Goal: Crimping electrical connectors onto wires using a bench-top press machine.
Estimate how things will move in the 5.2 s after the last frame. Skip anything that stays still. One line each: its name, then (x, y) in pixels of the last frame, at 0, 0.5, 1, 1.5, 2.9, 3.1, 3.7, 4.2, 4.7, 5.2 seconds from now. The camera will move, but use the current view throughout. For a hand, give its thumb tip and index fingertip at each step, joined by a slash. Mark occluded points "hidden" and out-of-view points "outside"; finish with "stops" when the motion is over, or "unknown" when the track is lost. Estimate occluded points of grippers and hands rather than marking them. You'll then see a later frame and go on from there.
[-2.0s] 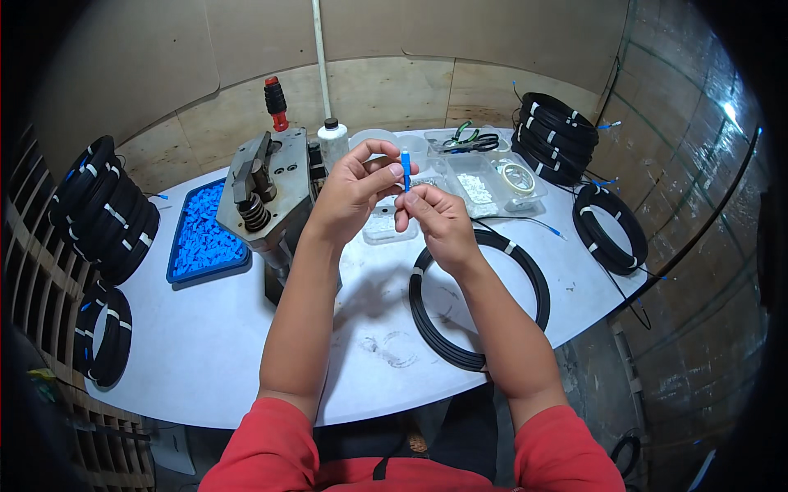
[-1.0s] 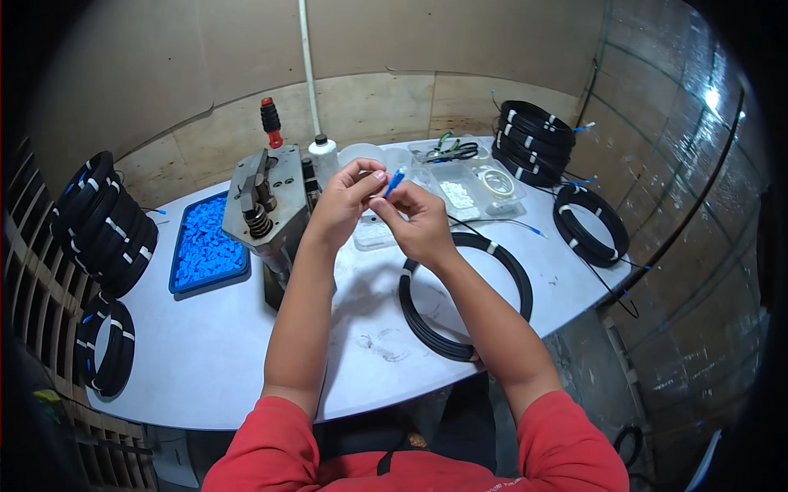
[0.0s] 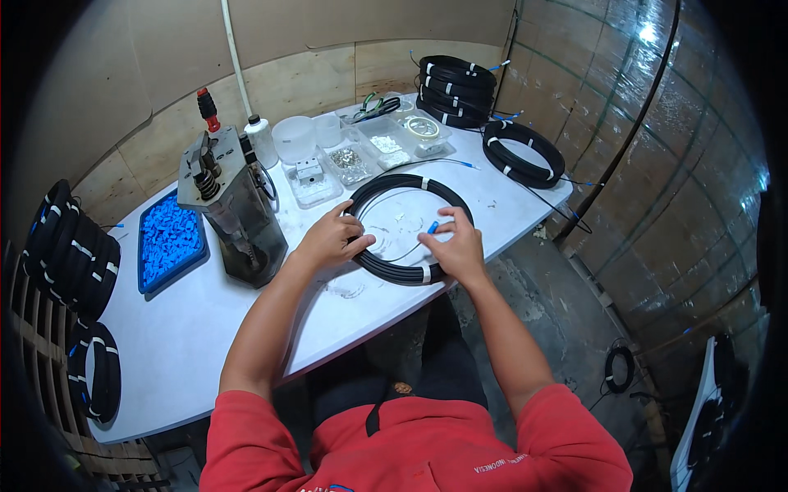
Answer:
coiled black cable with blue connectors: (408, 229) (411, 229) (410, 229) (410, 229) (444, 203) (442, 197) (456, 190) (451, 187) (453, 183) (439, 195)
left hand: (375, 240)/(362, 239) (375, 239)/(364, 242) (379, 286)/(366, 254) (380, 281)/(367, 254) (386, 181)/(378, 169) (404, 165)/(396, 156) (431, 158)/(420, 145) (430, 151)/(420, 144) (421, 147)/(407, 136) (406, 149)/(384, 143)
right hand: (426, 234)/(442, 215) (424, 262)/(430, 260) (425, 270)/(421, 256) (415, 289)/(426, 269) (483, 217)/(490, 215) (488, 195)/(497, 172) (495, 168)/(488, 141) (501, 173)/(505, 170) (503, 179)/(507, 180) (498, 159)/(498, 155)

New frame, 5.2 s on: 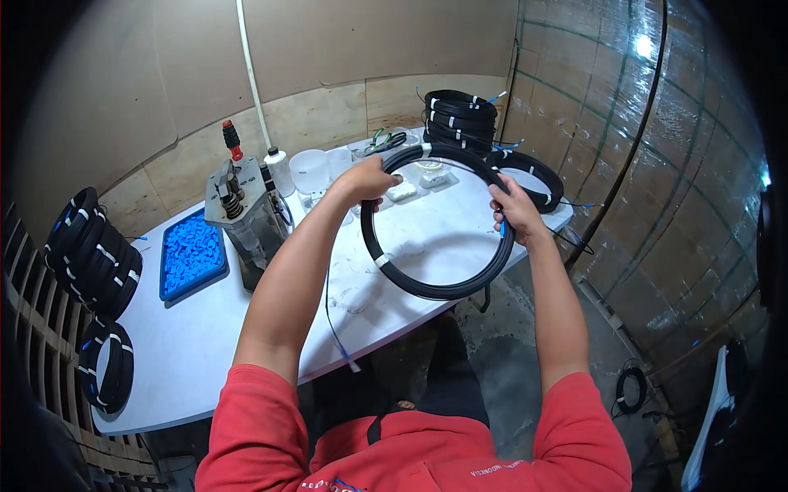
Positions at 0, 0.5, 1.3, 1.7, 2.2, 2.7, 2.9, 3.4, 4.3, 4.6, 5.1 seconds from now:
coiled black cable with blue connectors: (437, 221) (435, 253) (427, 259) (427, 259) (425, 259) (430, 259) (433, 259) (432, 261) (446, 253) (443, 251) (462, 247)
left hand: (406, 180)/(387, 175) (395, 230)/(381, 220) (385, 226)/(378, 220) (387, 225)/(378, 221) (388, 225)/(377, 222) (395, 227)/(384, 226) (397, 227)/(388, 227) (392, 227)/(382, 225) (421, 215)/(412, 213) (408, 215)/(400, 216) (350, 245)/(351, 248)
right hand: (491, 186)/(492, 183) (467, 225)/(475, 224) (465, 229)/(463, 223) (467, 230)/(466, 225) (466, 228)/(464, 223) (432, 215)/(437, 206) (405, 216)/(400, 210) (441, 213)/(445, 215) (432, 218)/(426, 203) (431, 210)/(431, 203) (474, 213)/(477, 208)

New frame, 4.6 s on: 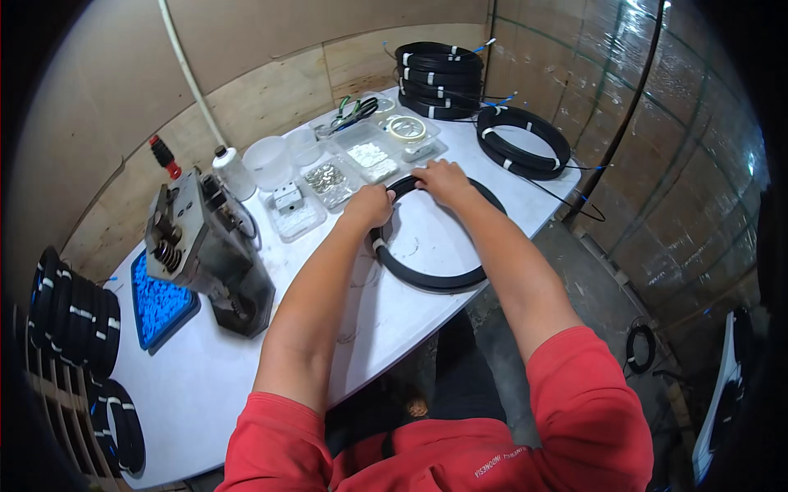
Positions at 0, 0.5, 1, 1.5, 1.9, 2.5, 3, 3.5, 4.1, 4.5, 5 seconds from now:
coiled black cable with blue connectors: (437, 232) (459, 227) (451, 228) (442, 242) (429, 256) (426, 259) (427, 259) (426, 260) stops
left hand: (391, 196)/(382, 197) (329, 243)/(331, 246) (325, 251)/(325, 254) (282, 292)/(279, 290) (243, 316)/(243, 313) stops
right hand: (417, 187)/(416, 177) (469, 184)/(471, 176) (338, 248)/(334, 246) (304, 286)/(298, 279) (293, 287)/(273, 287) (282, 295)/(266, 293) stops

